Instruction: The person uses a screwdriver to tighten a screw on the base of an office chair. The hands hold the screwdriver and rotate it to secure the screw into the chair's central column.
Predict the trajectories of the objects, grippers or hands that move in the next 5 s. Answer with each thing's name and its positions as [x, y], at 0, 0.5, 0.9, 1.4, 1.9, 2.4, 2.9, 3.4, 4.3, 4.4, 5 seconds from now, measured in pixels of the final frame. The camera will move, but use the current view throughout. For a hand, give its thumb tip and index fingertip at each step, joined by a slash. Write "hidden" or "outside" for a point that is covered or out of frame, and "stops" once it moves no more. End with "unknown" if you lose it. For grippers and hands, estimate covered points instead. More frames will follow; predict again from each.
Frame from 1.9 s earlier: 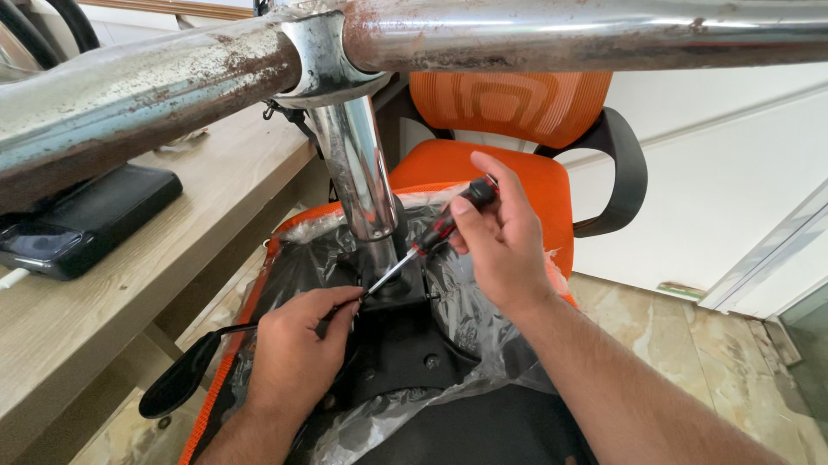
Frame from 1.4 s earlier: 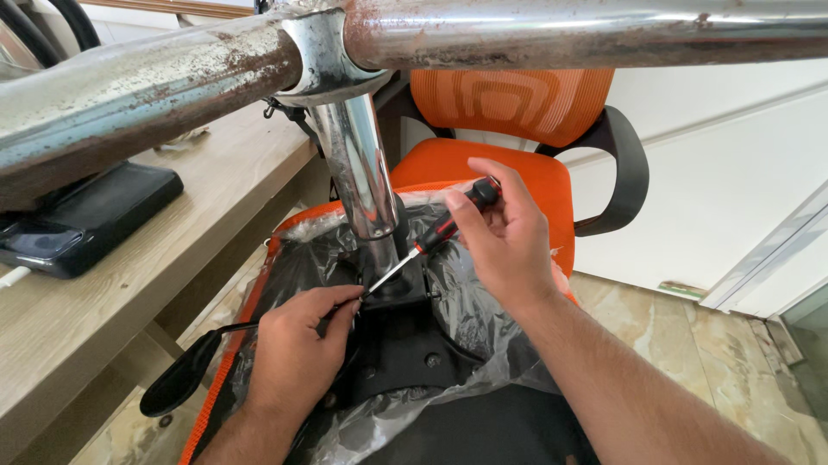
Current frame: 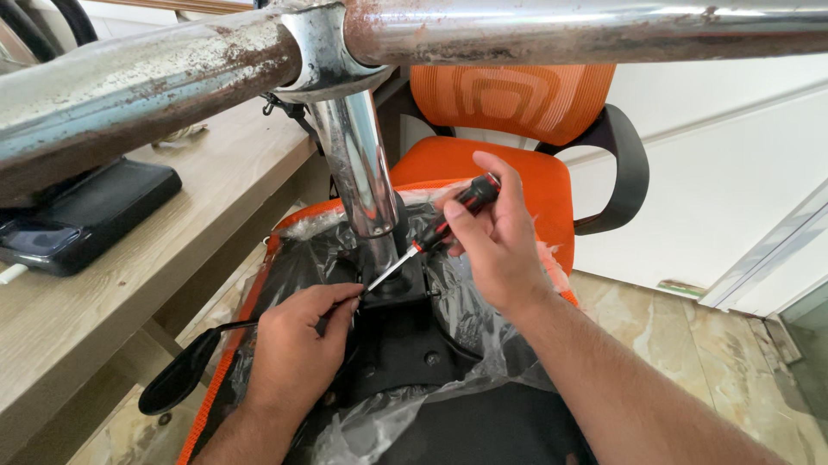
black and red screwdriver: [436, 231] [434, 228] [434, 227] [434, 228] [434, 229] [436, 230] [436, 231] [436, 236] [434, 247] [420, 259] [445, 240]
right hand: [456, 206]/[472, 164] [442, 207]/[465, 166] [440, 203]/[465, 170] [455, 198]/[480, 151] [462, 200]/[469, 162] [444, 206]/[465, 176] [456, 204]/[465, 174] [445, 205]/[463, 186] [450, 214]/[456, 195] [437, 228]/[442, 209] [471, 201]/[476, 197]

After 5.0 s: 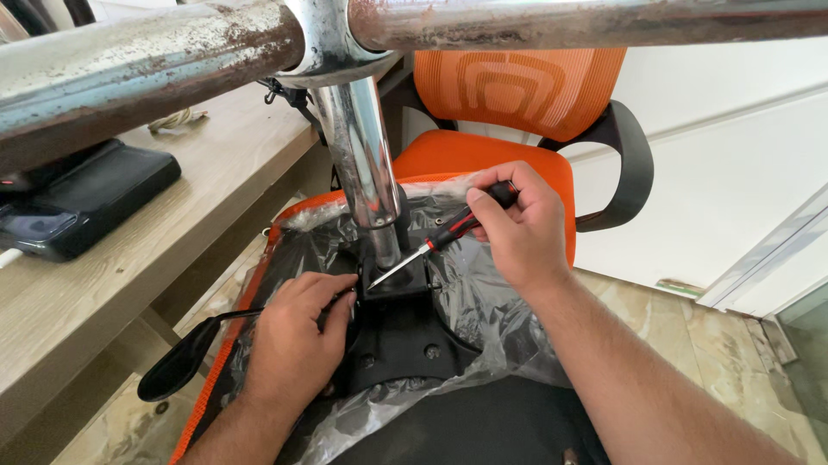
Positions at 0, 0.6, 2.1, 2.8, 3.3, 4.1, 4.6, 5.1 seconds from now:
right hand: [473, 193]/[478, 189] [470, 193]/[475, 188] [460, 205]/[464, 192] [454, 204]/[465, 206] [455, 206]/[464, 204] [453, 206]/[461, 196] [454, 207]/[464, 199] [452, 208]/[459, 191]

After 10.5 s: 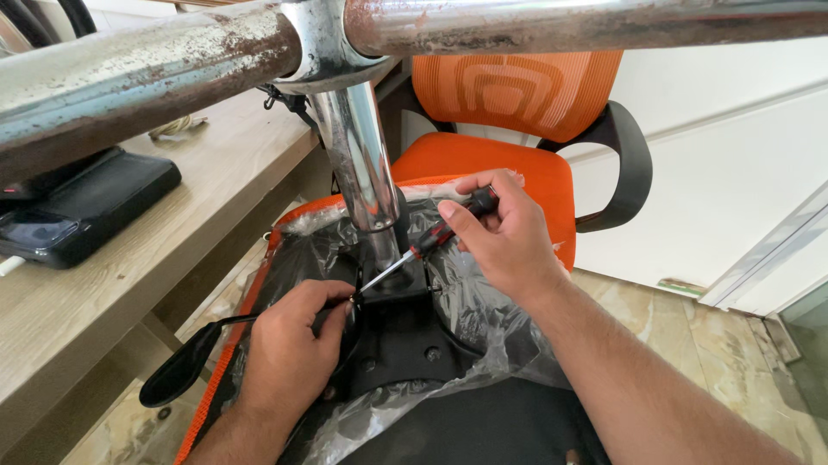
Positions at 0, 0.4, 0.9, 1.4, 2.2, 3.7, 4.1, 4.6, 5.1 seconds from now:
black and red screwdriver: [431, 239] [429, 236] [427, 234] [426, 232] [421, 227] stops
right hand: [448, 210]/[461, 199] [447, 212]/[459, 182] [440, 216]/[459, 178] [437, 217]/[459, 173] [431, 205]/[445, 192] [403, 230]/[413, 223] [401, 240]/[412, 219] [392, 252]/[393, 236] [395, 252]/[394, 237]

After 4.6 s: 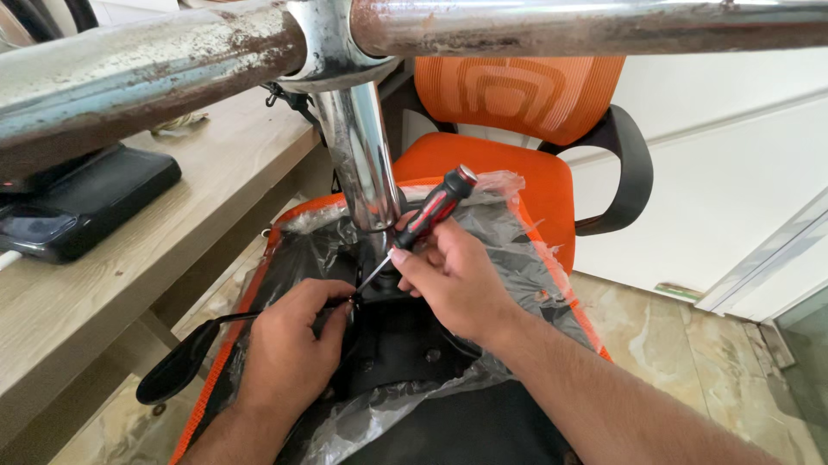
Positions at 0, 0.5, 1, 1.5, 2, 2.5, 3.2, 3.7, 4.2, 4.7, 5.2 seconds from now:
right hand: [395, 253]/[396, 237] [398, 253]/[397, 238] [393, 254]/[396, 239] [405, 242]/[405, 239] [400, 244]/[403, 241] [400, 241]/[405, 236] [423, 221]/[466, 158] [425, 218]/[431, 197] [430, 215]/[434, 205] [425, 213]/[444, 200] [434, 210]/[447, 206]

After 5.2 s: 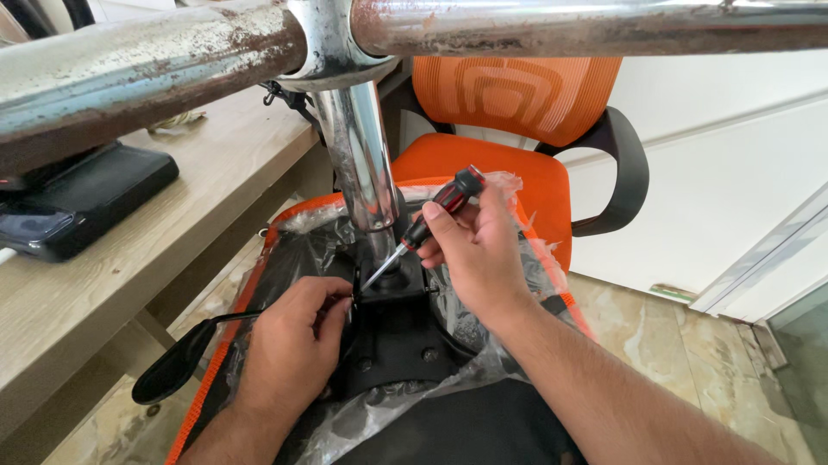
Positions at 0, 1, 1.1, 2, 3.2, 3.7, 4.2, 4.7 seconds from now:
right hand: [432, 208]/[445, 204] [442, 207]/[465, 191] [447, 204]/[465, 186] [450, 206]/[464, 177] [452, 207]/[464, 174] [470, 197]/[464, 191] [460, 191]/[463, 202] [464, 190]/[463, 202]

